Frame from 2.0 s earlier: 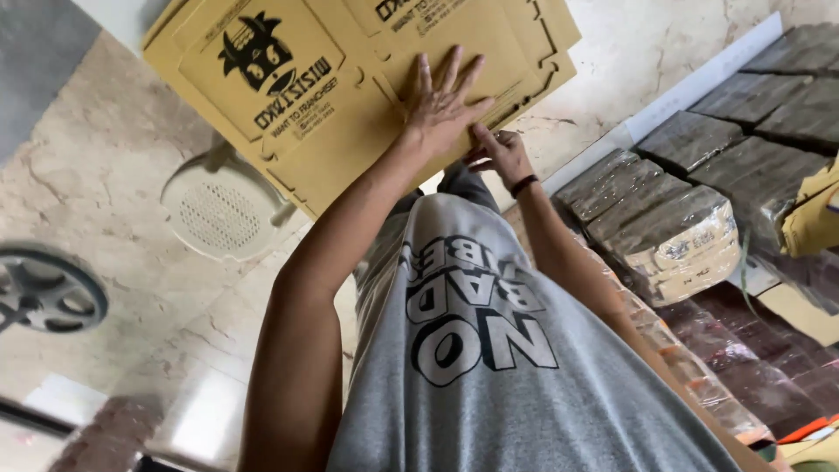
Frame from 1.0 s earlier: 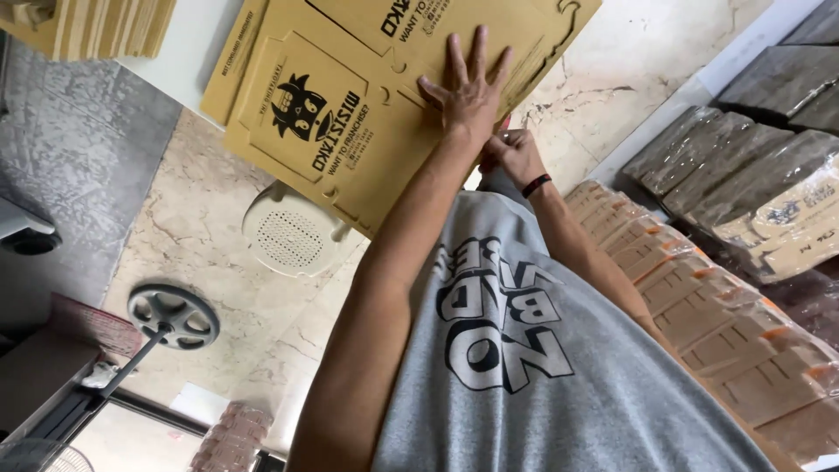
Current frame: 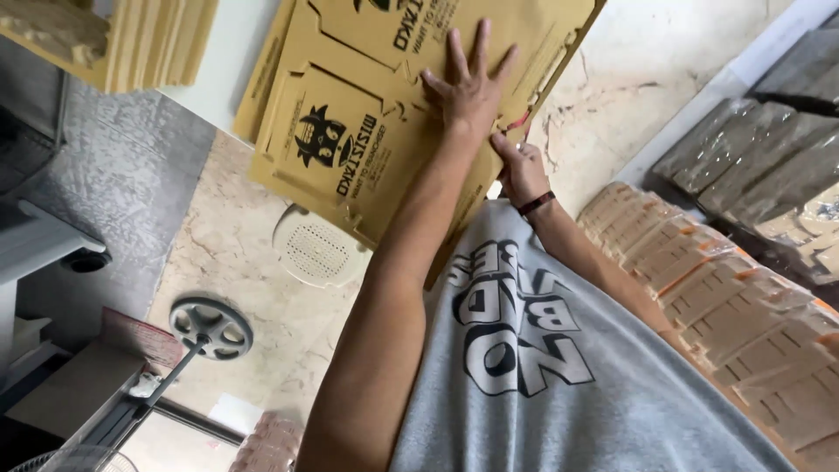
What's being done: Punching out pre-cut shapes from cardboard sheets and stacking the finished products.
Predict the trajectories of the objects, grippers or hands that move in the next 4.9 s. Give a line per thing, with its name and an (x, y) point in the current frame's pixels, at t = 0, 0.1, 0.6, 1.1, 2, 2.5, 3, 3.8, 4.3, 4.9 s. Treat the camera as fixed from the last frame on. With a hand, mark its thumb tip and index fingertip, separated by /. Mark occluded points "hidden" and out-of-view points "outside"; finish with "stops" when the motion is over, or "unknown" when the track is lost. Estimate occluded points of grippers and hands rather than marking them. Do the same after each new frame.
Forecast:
printed cardboard box cutout: (452, 33) (450, 25) outside outside outside outside outside outside outside outside
bunch of printed pre-cut cardboard sheets: (406, 94) (403, 86) (413, 68) (398, 69) (391, 75) (377, 80) (398, 61) (396, 50) stops
left hand: (468, 95)/(514, 39) (463, 89)/(512, 37) (554, 65)/(542, 45) (572, 15)/(552, 8) (540, 42)/(530, 7) (537, 60)/(524, 20) (595, 9)/outside (579, 221)/(545, 229) (555, 193)/(527, 201) outside
right hand: (492, 129)/(496, 139) (489, 128)/(487, 139) (556, 55)/(545, 69) outside outside outside outside outside outside outside

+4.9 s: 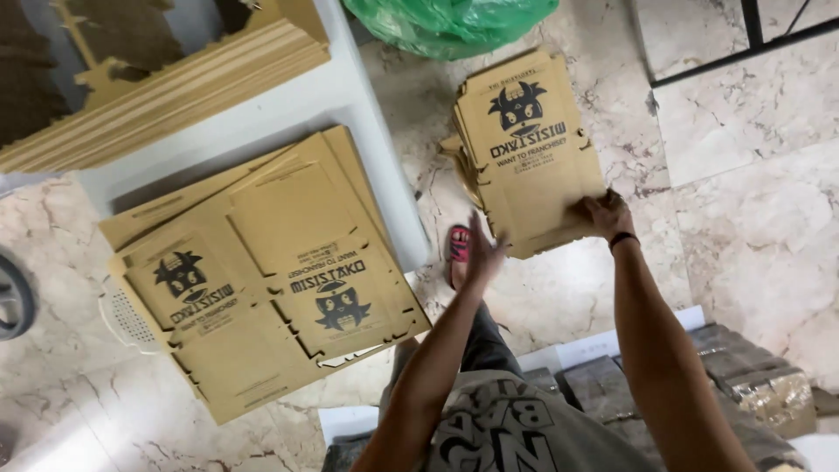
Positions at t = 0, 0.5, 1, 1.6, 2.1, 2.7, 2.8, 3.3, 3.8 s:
printed cardboard box cutout: (532, 155) (539, 152) (518, 203) (518, 203) (518, 203) hidden hidden hidden hidden
left hand: (509, 238)/(474, 214) (519, 206)/(477, 187) (377, 392)/(382, 370) (221, 401)/(213, 384) (274, 367)/(231, 330) (283, 354)/(269, 321) (282, 356)/(308, 339) (307, 353)/(309, 356) (302, 342)/(319, 345)
right hand: (578, 197)/(603, 188) (592, 191)/(620, 177) (497, 321)/(518, 304) (309, 370)/(302, 390) (288, 381)/(293, 381) (303, 381)/(306, 372) (299, 378)/(305, 369) (301, 366)/(318, 368) (309, 361)/(324, 357)

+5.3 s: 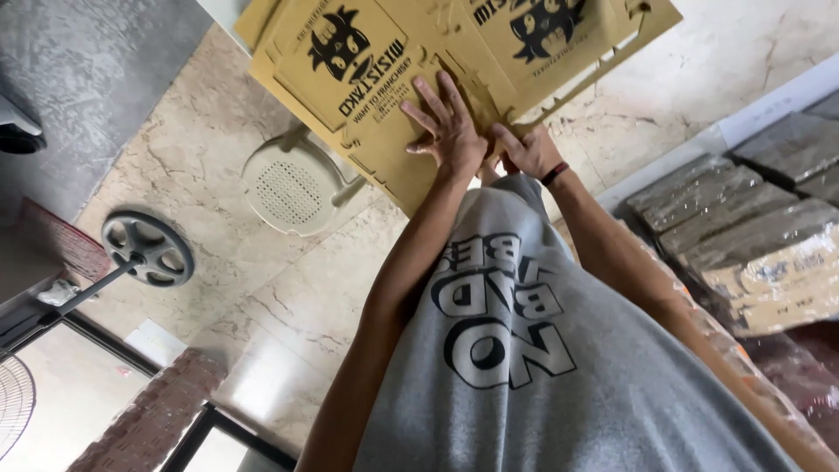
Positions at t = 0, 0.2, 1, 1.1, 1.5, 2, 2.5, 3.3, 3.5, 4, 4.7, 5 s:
bunch of printed pre-cut cardboard sheets: (446, 50) (441, 57) (424, 92) (430, 83) (414, 88) (402, 84) (405, 66) (405, 52) (418, 16) (418, 7) stops
left hand: (463, 139)/(437, 76) (470, 144)/(442, 78) (416, 152)/(467, 126) (414, 165)/(463, 137) (422, 162)/(466, 139) (424, 173)/(461, 133) (407, 160)/(464, 136) (419, 166)/(463, 137) (447, 163)/(454, 139) (455, 190)/(449, 185) (453, 190)/(438, 190) (456, 188)/(440, 169)
right hand: (492, 126)/(494, 147) (494, 121)/(501, 157) (448, 179)/(453, 195) (429, 195)/(433, 206) (427, 195)/(427, 215) (421, 205)/(412, 220) (436, 193)/(420, 207) (427, 189)/(410, 210) (425, 183)/(414, 198) (483, 204)/(482, 193) (599, 15)/outside (604, 33)/(600, 9)

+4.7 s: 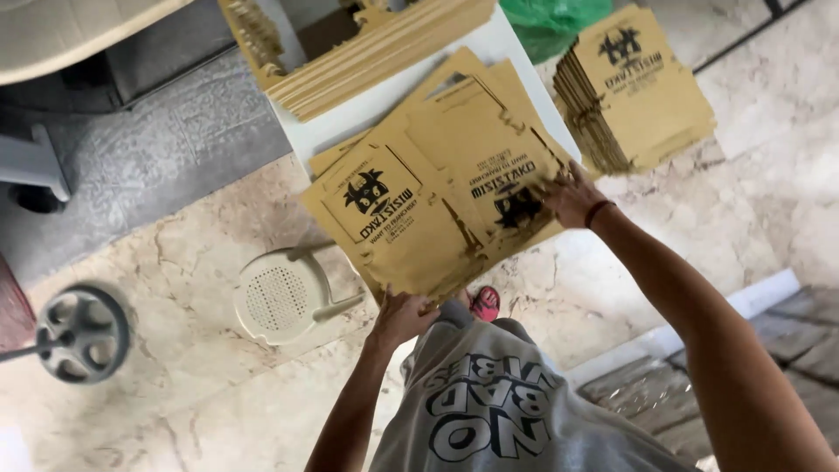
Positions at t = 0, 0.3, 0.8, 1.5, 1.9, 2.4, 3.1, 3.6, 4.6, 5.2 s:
left hand: (441, 308)/(427, 309) (441, 313)/(430, 296) (384, 260)/(356, 233) (369, 271)/(363, 248) (364, 271)/(360, 243) (364, 276)/(360, 251) stops
right hand: (553, 217)/(538, 200) (557, 227)/(554, 214) (543, 157)/(556, 146) (550, 153)/(530, 116) (536, 136)/(537, 118) (540, 137)/(525, 121) (546, 129)/(522, 119) (536, 135)/(514, 120) (543, 139)/(526, 124) (548, 128)/(522, 117)

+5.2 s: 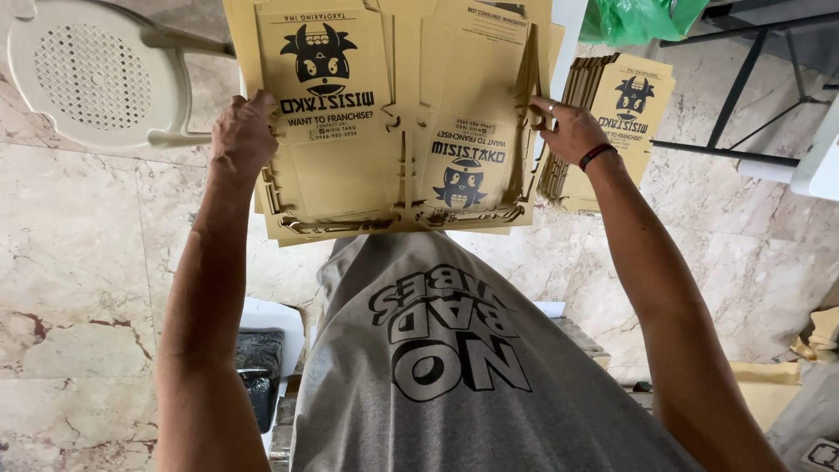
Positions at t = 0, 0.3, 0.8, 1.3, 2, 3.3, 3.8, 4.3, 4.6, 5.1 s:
bunch of printed pre-cut cardboard sheets: (406, 111) (405, 112) (405, 116) (404, 115) (403, 118) (400, 135) stops
left hand: (259, 141)/(273, 107) (257, 139)/(274, 108) (249, 136)/(274, 106) (254, 135)/(275, 106) (247, 132)/(272, 104) (240, 130)/(266, 98) (245, 134)/(267, 99) (247, 135)/(264, 96) (247, 135)/(263, 86) (244, 134)/(266, 93)
right hand: (547, 130)/(534, 96) (544, 129)/(534, 99) (534, 138)/(529, 110) (524, 145)/(521, 105) (529, 134)/(527, 99) (471, 219)/(471, 218) (477, 228)/(478, 220) (468, 231)/(469, 218) (461, 234)/(452, 220) (466, 242)/(442, 225)

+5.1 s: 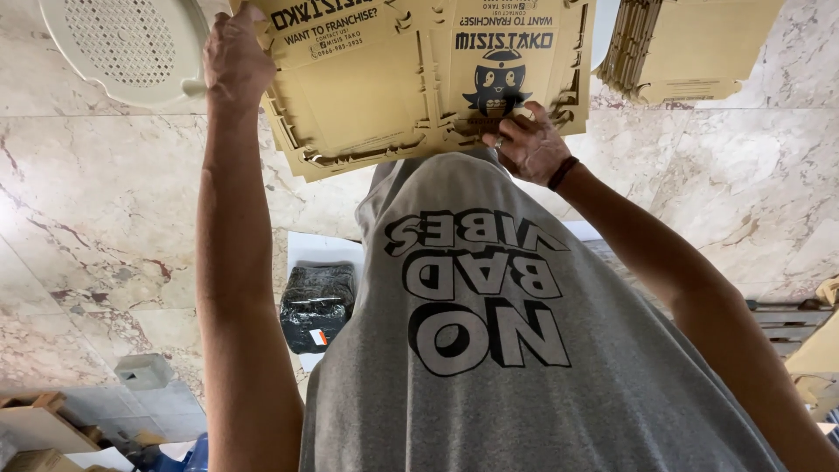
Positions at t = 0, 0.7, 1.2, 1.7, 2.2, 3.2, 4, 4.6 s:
bunch of printed pre-cut cardboard sheets: (419, 37) (423, 38) (424, 41) (423, 40) (424, 39) (412, 26) (418, 19) (428, 5)
left hand: (249, 66)/(260, 11) (253, 64)/(257, 3) (256, 65)/(260, 16) (251, 67)/(264, 23) (253, 68)/(262, 21) (257, 65)/(263, 24) (257, 60)/(267, 18) (270, 61)/(271, 17)
right hand: (512, 157)/(482, 141) (493, 159)/(489, 146) (504, 153)/(487, 144) (516, 129)/(511, 124) (511, 126)/(513, 120) (603, 56)/(609, 47) (589, 57)/(605, 41) (616, 74)/(629, 24)

